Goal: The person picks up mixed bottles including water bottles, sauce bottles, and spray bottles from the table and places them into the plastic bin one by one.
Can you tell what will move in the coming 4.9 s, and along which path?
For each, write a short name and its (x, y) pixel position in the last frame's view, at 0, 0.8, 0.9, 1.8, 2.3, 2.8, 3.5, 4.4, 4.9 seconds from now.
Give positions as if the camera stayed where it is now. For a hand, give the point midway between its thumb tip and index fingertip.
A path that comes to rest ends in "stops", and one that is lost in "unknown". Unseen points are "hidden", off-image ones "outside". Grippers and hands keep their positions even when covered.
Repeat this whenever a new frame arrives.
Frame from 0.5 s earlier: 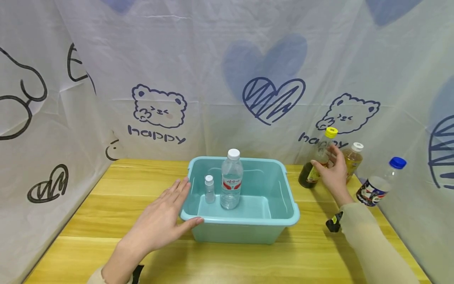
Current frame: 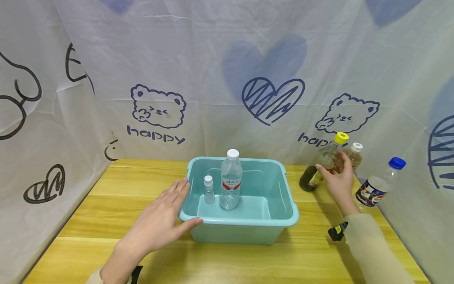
soy sauce bottle with yellow cap: (323, 163) (337, 166) (338, 166) (356, 165) (356, 156) (338, 148) (304, 147) (272, 162) (264, 169)
right hand: (322, 156) (333, 161) (334, 161) (351, 163) (352, 156) (335, 149) (303, 146) (272, 158) (264, 163)

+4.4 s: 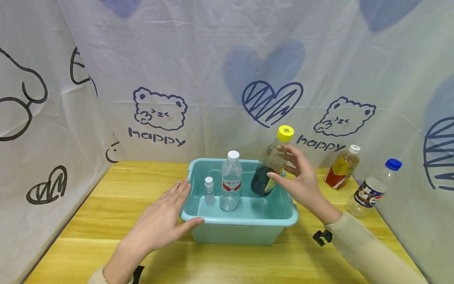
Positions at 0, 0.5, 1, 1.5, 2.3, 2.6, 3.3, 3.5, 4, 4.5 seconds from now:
soy sauce bottle with yellow cap: (272, 163) (264, 170) (260, 175) (259, 179) stops
right hand: (271, 159) (263, 164) (259, 169) (256, 172) (256, 172) (256, 170) (261, 166) (264, 165) (274, 163) (292, 164)

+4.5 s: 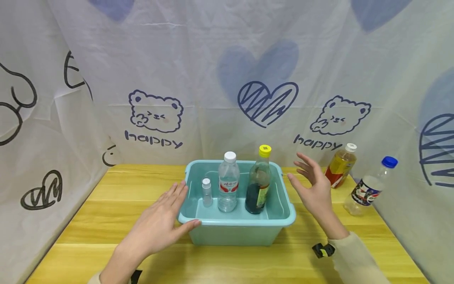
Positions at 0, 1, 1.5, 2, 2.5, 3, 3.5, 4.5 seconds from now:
empty Pepsi bottle with blue cap: (370, 186) (370, 186) (370, 186) (370, 186) (370, 185) (370, 187) (367, 183) (362, 172)
right hand: (289, 163) (354, 163) (375, 170) (372, 174) (371, 173) (370, 175) (369, 174) (365, 167)

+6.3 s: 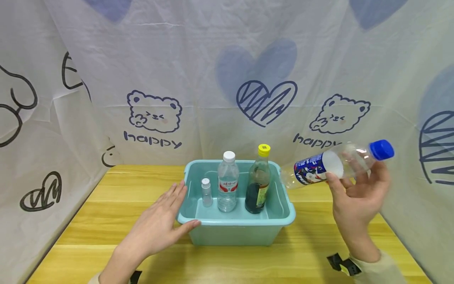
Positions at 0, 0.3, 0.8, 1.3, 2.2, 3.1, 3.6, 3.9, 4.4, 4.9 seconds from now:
empty Pepsi bottle with blue cap: (332, 166) (317, 169) (291, 175) (265, 182) (229, 191) (207, 194) (200, 201) stops
right hand: (341, 162) (326, 164) (301, 167) (273, 174) (233, 184) (208, 185) (201, 190) (199, 191) (202, 189) (203, 188)

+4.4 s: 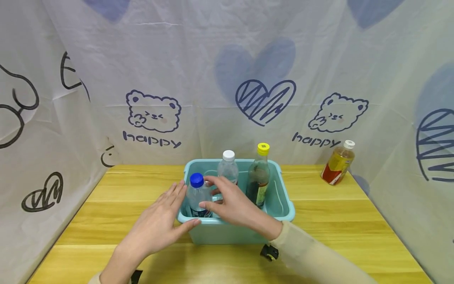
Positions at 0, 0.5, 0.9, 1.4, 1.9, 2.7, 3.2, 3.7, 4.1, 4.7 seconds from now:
right hand: (201, 188) (202, 187) (210, 186) (231, 184) (257, 180) (307, 162) (329, 157) (342, 153) (348, 149) (345, 151)

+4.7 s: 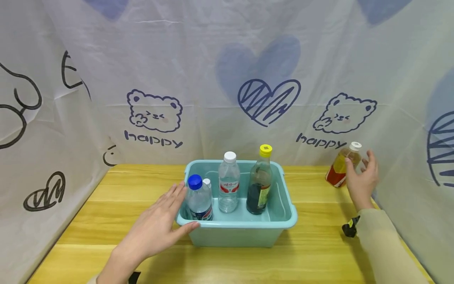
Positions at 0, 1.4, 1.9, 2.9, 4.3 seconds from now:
yellow and red labeled bottle with white cap: (343, 165) (343, 165) (345, 168) (345, 164) (335, 158)
right hand: (351, 153) (343, 158) (346, 160) (347, 157) (338, 153)

